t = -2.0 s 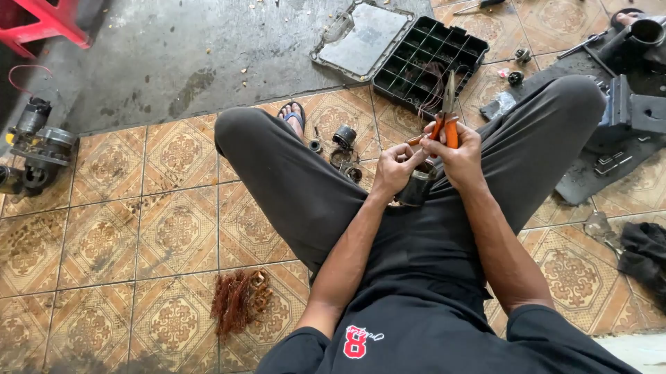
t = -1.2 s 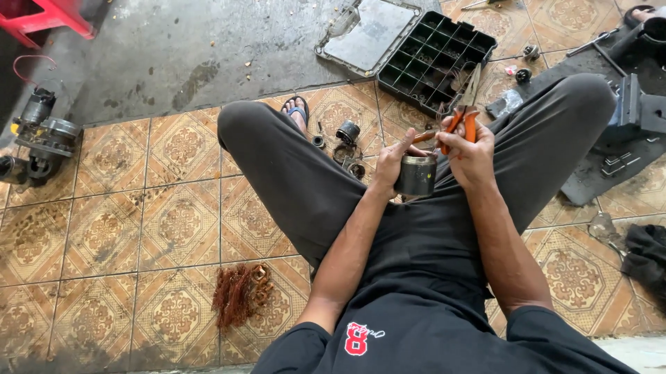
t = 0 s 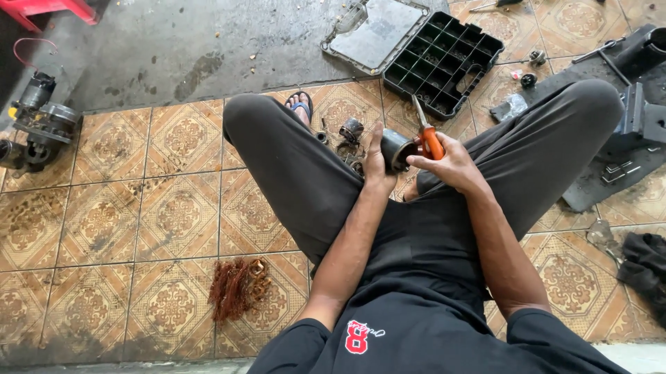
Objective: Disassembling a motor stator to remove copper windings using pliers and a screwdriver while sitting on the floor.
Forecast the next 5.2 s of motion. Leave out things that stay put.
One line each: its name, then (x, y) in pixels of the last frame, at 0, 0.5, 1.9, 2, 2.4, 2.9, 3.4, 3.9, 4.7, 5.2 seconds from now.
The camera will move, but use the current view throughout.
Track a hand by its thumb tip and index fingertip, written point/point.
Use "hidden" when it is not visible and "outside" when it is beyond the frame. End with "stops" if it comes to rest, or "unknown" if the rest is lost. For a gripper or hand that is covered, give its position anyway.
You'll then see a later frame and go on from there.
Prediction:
orange-handled long-nose pliers: (427, 131) (440, 123) (434, 191) (427, 195) (418, 190) (437, 209) (436, 211) (435, 214) (411, 181) (412, 183)
cylindrical metal stator housing: (395, 150) (408, 144) (386, 146) (389, 146) (392, 147) (406, 165) (412, 168) (406, 167) (389, 147) (386, 149)
left hand: (380, 119)/(386, 137) (398, 126)/(398, 139) (369, 132)/(373, 140) (372, 137)/(378, 132) (385, 143)/(383, 141) (430, 172)/(403, 172) (432, 176)/(405, 176) (430, 179)/(388, 160) (382, 132)/(359, 136) (371, 135)/(365, 143)
right hand: (412, 162)/(419, 143) (415, 153)/(432, 133) (442, 202)/(445, 218) (441, 204)/(424, 205) (432, 193)/(419, 203) (427, 205)/(422, 207) (440, 202)/(436, 211) (417, 202)/(426, 213) (414, 180)/(409, 197) (410, 185)/(410, 195)

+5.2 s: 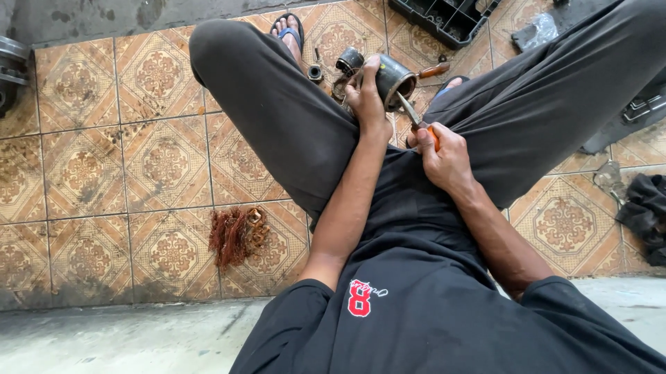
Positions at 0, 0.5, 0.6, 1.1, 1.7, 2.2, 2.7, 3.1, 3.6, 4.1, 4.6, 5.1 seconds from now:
orange-handled long-nose pliers: (420, 127) (410, 131) (409, 131) (485, 107) (452, 89) (545, 34) (614, 26) (531, 54) (464, 60) (476, 77) (476, 84) (466, 99)
cylindrical metal stator housing: (390, 81) (397, 88) (395, 87) (402, 87) (422, 87) (426, 87) (433, 90) (419, 82) (435, 87) (440, 97) (444, 103) (441, 105)
loose strand of copper wire: hidden hidden hidden hidden hidden (482, 12) (454, 2) outside outside outside outside outside
left hand: (373, 63)/(364, 71) (395, 73)/(377, 66) (391, 72)/(375, 67) (422, 79)/(386, 58) (454, 98)/(414, 45) (451, 100)/(417, 50) (449, 104)/(435, 65) (438, 84)/(428, 61) (434, 95)/(441, 69) (467, 110)/(451, 72) (467, 115)/(457, 79) (467, 119)/(455, 89)
right hand: (418, 130)/(417, 141) (407, 137)/(410, 147) (407, 140)/(411, 146) (484, 115)/(490, 122) (452, 96)/(471, 91) (554, 40)/(536, 38) (632, 65)/(600, 37) (557, 61)/(517, 71) (423, 103)/(445, 69) (445, 72)/(468, 96) (447, 78)/(470, 102) (439, 86)/(462, 106)

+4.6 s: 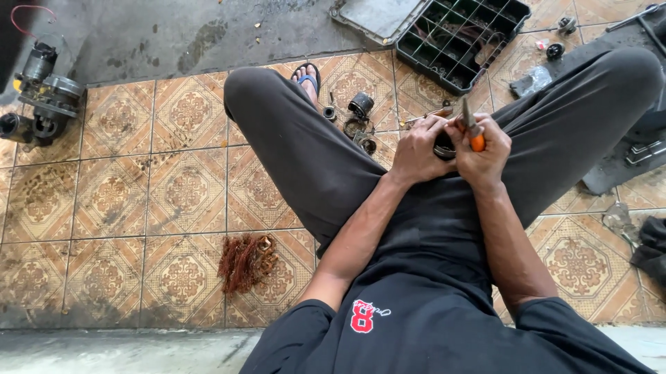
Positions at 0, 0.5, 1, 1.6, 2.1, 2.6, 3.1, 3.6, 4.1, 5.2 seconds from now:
orange-handled long-nose pliers: (471, 129) (463, 142) (459, 147) (471, 144) (494, 132) (483, 146) (487, 146) (490, 150) stops
loose strand of copper wire: (468, 42) (454, 48) (444, 49) (450, 44) (482, 28) (484, 56) (487, 55) (477, 60) (476, 63) (467, 57)
left hand: (466, 156)/(456, 126) (466, 159)/(454, 134) (456, 154)/(455, 132) (462, 150)/(447, 133) (471, 150)/(454, 126) (462, 150)/(456, 134) (467, 155)/(455, 139) (467, 154)/(452, 138) (465, 155)/(446, 135) (465, 150)/(451, 138)
right hand: (446, 124)/(467, 145) (438, 130)/(460, 147) (436, 135)/(457, 150) (445, 129)/(462, 152) (466, 119)/(480, 150) (463, 129)/(474, 151) (466, 132)/(478, 158) stops

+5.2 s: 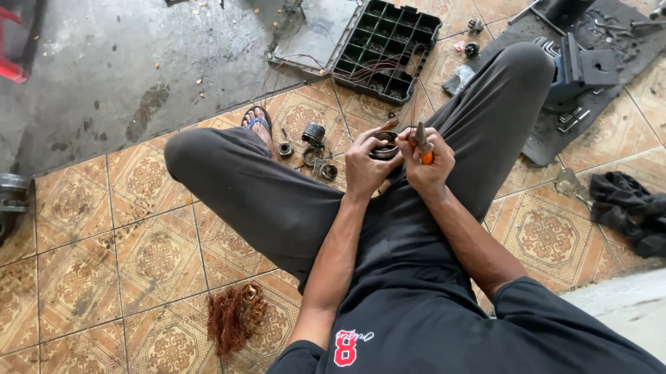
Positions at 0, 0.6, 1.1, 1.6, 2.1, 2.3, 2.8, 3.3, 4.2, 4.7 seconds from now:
orange-handled long-nose pliers: (424, 146) (423, 144) (421, 144) (418, 141) (417, 140) (418, 140) (420, 133) (404, 132) (413, 110) (415, 108)
cylindrical metal stator housing: (383, 146) (384, 145) (386, 146) (386, 145) (385, 145) (387, 145) (390, 149) (388, 151) (385, 149) (363, 139)
loose strand of copper wire: (377, 73) (380, 80) (369, 70) (369, 68) (363, 69) (362, 71) (311, 129) (271, 174) hidden hidden
left hand: (405, 152)/(390, 144) (408, 152)/(390, 145) (409, 154)/(390, 153) (406, 152)/(390, 151) (406, 154)/(391, 151) (406, 153)/(390, 152) (405, 153)/(391, 154) (403, 155)/(388, 157) (402, 147)/(388, 152) (347, 124)/(352, 137)
right hand: (396, 135)/(415, 158) (396, 135)/(415, 160) (392, 135)/(413, 159) (391, 137)/(412, 159) (390, 137)/(411, 159) (389, 137)/(412, 159) (393, 133)/(414, 153) (379, 134)/(399, 149) (401, 122)/(414, 124) (412, 113)/(409, 103)

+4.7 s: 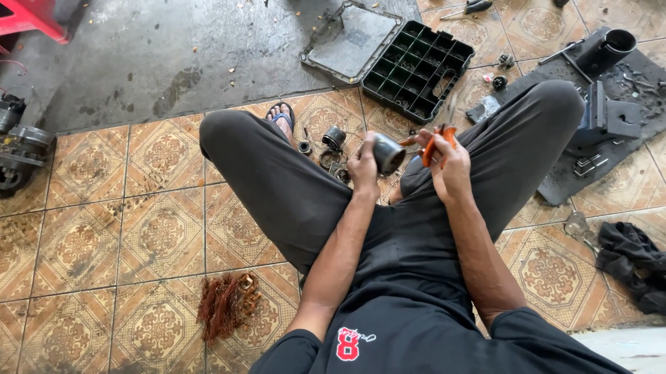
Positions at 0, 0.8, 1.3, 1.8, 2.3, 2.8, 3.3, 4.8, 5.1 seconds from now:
orange-handled long-nose pliers: (441, 132) (429, 135) stops
right hand: (438, 136)/(436, 127) (422, 143)/(420, 133) (422, 142)/(421, 132) (422, 142)/(419, 133) (420, 140)/(418, 134) (419, 141)/(417, 134) (418, 141)/(417, 134) (414, 140)/(413, 139) (415, 141)/(412, 138)

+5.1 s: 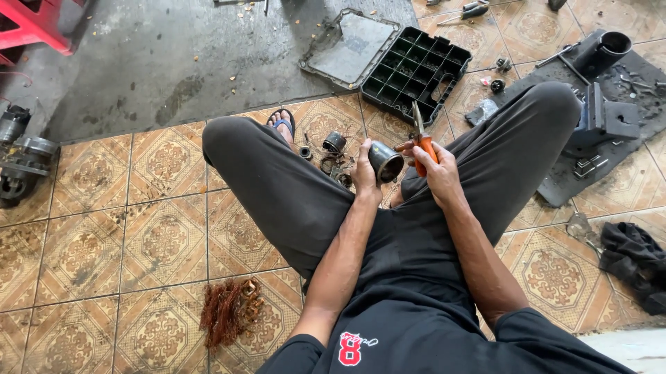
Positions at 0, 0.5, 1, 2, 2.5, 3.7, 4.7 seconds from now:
orange-handled long-nose pliers: (423, 140) (418, 141) (417, 140) (415, 139) (415, 137) (418, 134) (389, 167)
cylindrical metal stator housing: (385, 162) (385, 161) (385, 159) (385, 157) (385, 154) (381, 152) (370, 149)
left hand: (369, 139)/(373, 152) (370, 138)/(374, 151) (370, 137)/(374, 150) (369, 135)/(374, 148) (370, 131)/(375, 144) (363, 128)/(368, 140) (344, 131)/(358, 129)
right hand: (414, 146)/(411, 143) (408, 146)/(408, 145) (407, 146)/(406, 146) (405, 146)/(405, 148) (405, 144)/(404, 146) (417, 134)/(411, 155) (391, 168)/(404, 155)

